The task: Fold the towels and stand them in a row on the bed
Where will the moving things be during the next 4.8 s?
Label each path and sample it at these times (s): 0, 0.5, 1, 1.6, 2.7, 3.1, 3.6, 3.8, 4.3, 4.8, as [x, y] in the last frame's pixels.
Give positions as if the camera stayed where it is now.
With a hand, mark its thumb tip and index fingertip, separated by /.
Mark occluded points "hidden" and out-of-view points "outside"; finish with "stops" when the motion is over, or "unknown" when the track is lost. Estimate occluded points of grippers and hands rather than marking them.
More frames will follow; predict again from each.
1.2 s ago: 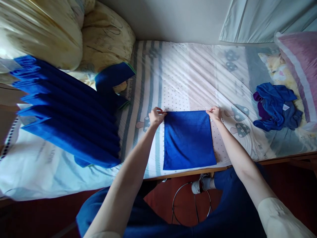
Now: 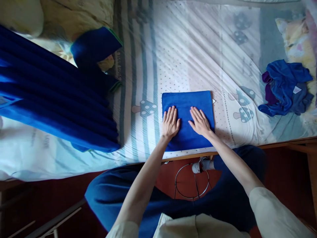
royal blue towel: [187, 120] [189, 120] [188, 120] [188, 121] [190, 124] [191, 128] [191, 124] stops
left hand: [178, 117]/[174, 105] [178, 139]/[174, 127] [177, 103]/[171, 91] [174, 148]/[170, 136] [166, 147]/[166, 149] [165, 153]/[168, 151] [167, 146]/[168, 143] [167, 140]/[167, 138] [167, 140]/[168, 140] [167, 139]/[168, 142]
right hand: [191, 118]/[192, 105] [200, 132]/[202, 119] [196, 103]/[201, 91] [206, 139]/[207, 128] [214, 142]/[215, 143] [216, 149]/[214, 146] [214, 144]/[215, 142] [213, 138]/[214, 136] [213, 134]/[213, 134] [213, 133]/[212, 133]

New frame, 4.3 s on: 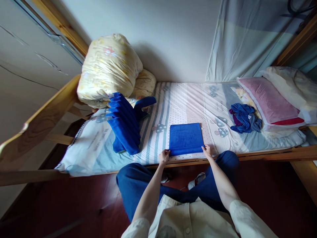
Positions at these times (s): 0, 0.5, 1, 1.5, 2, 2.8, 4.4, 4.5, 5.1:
left hand: [169, 150]/[169, 151] [169, 149]/[169, 152] [168, 150]/[169, 153] [169, 149]/[169, 152] [167, 149]/[167, 151] [175, 154]/[178, 146] [170, 151]/[169, 153] stops

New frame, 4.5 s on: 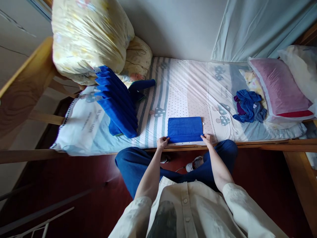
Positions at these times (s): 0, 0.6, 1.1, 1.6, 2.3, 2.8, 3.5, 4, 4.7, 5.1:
left hand: [169, 137]/[168, 138] [168, 138]/[167, 138] [173, 142]/[174, 135] [172, 141]/[175, 134] [172, 140]/[175, 135] [169, 143]/[173, 138] [168, 136]/[168, 134] [166, 138]/[167, 137] stops
right hand: [200, 135]/[204, 138] [201, 135]/[202, 138] [200, 139]/[197, 134] [198, 139]/[196, 133] [200, 139]/[196, 135] [200, 141]/[198, 138] [200, 135]/[201, 134] [201, 134]/[201, 135] [200, 134]/[201, 134] [203, 135]/[203, 133]

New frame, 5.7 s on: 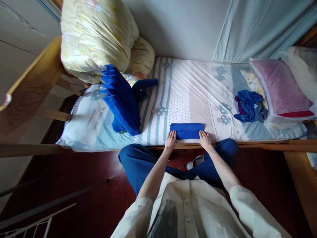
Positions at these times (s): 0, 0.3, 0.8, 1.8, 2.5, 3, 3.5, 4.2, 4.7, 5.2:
royal blue towel: [187, 131] [187, 131] [187, 137] [187, 133] [186, 132] [186, 131] [186, 131] [148, 99] [134, 80] [134, 81]
left hand: [174, 139]/[176, 130] [174, 138]/[177, 131] [174, 143]/[177, 135] [170, 132]/[170, 134] [169, 131]/[169, 133] [167, 145]/[169, 143] [174, 149]/[177, 145] [161, 114]/[156, 111] [145, 97]/[140, 93] [146, 97]/[138, 92]
right hand: [201, 138]/[198, 131] [201, 136]/[197, 131] [202, 142]/[197, 137] [201, 131]/[202, 132] [202, 128]/[204, 129] [185, 134]/[184, 124] [178, 135]/[176, 129] [136, 95]/[141, 92] [121, 74]/[127, 71] [125, 80]/[129, 70]

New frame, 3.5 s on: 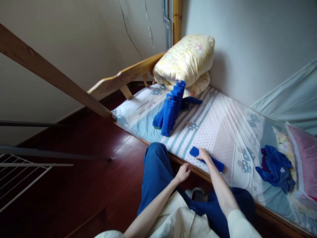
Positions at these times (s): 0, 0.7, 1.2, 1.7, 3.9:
royal blue towel: [207, 159] [194, 117] [189, 97] [187, 98] [190, 102]
blue towel with pink mark: [274, 166] [274, 166] [274, 166] [274, 166] [264, 185]
left hand: [189, 170]/[192, 168] [193, 131]/[190, 127] [186, 111]/[184, 106] [187, 111]/[184, 105] [203, 159]/[209, 156]
right hand: [197, 158]/[197, 150] [189, 111]/[192, 110] [185, 91]/[189, 91] [184, 95]/[189, 89] [294, 204]/[292, 201]

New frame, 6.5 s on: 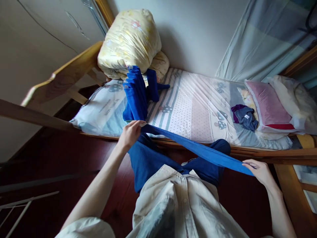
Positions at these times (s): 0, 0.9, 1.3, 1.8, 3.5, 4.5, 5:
blue towel with pink mark: [196, 148] [190, 124] [198, 111] [193, 123] [189, 123] [184, 122] [184, 122]
left hand: [140, 125]/[146, 123] [133, 92]/[131, 95] [134, 96]/[135, 98] [148, 98]/[148, 101] [163, 125]/[165, 123] [175, 128]/[175, 121] [176, 128]/[176, 121]
right hand: [242, 163]/[242, 163] [251, 123]/[250, 124] [253, 122]/[250, 122] [243, 118]/[242, 118] [211, 129]/[213, 127] [186, 125]/[185, 120] [213, 128]/[213, 124]

